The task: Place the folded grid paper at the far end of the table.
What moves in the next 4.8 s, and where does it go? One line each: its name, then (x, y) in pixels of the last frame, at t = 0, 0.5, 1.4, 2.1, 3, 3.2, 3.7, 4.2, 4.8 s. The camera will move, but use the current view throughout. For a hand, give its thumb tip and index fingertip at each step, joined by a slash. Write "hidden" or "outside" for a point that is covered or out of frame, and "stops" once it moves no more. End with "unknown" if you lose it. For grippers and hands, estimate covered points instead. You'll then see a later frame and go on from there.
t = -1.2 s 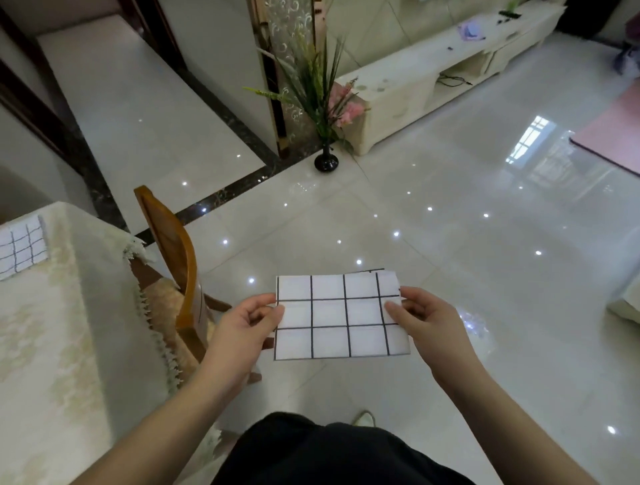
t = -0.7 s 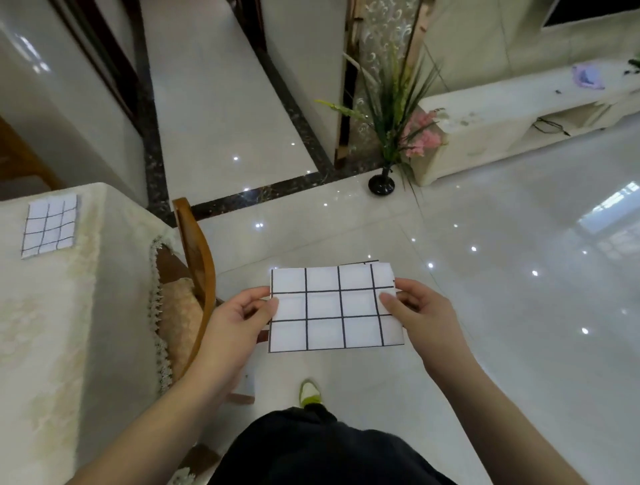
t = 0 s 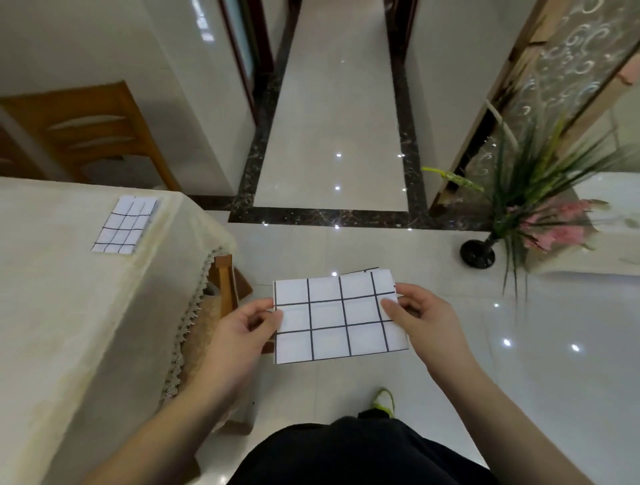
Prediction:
folded white grid paper: (338, 316) (337, 229) (240, 138) (178, 149) (123, 211) (119, 218) (127, 224) stops
left hand: (279, 312)/(284, 301) (286, 234)/(285, 226) (206, 158)/(204, 156) (154, 176)/(147, 178) (100, 237)/(103, 238) (98, 246)/(100, 246) (106, 251)/(100, 258) (122, 232)/(105, 235) (127, 235)/(93, 250)
right hand: (384, 301)/(384, 288) (371, 214)/(369, 205) (259, 123)/(253, 117) (187, 130)/(180, 129) (132, 191)/(130, 192) (129, 198)/(127, 196) (132, 203)/(133, 200) (122, 229)/(115, 233) (131, 218)/(121, 212)

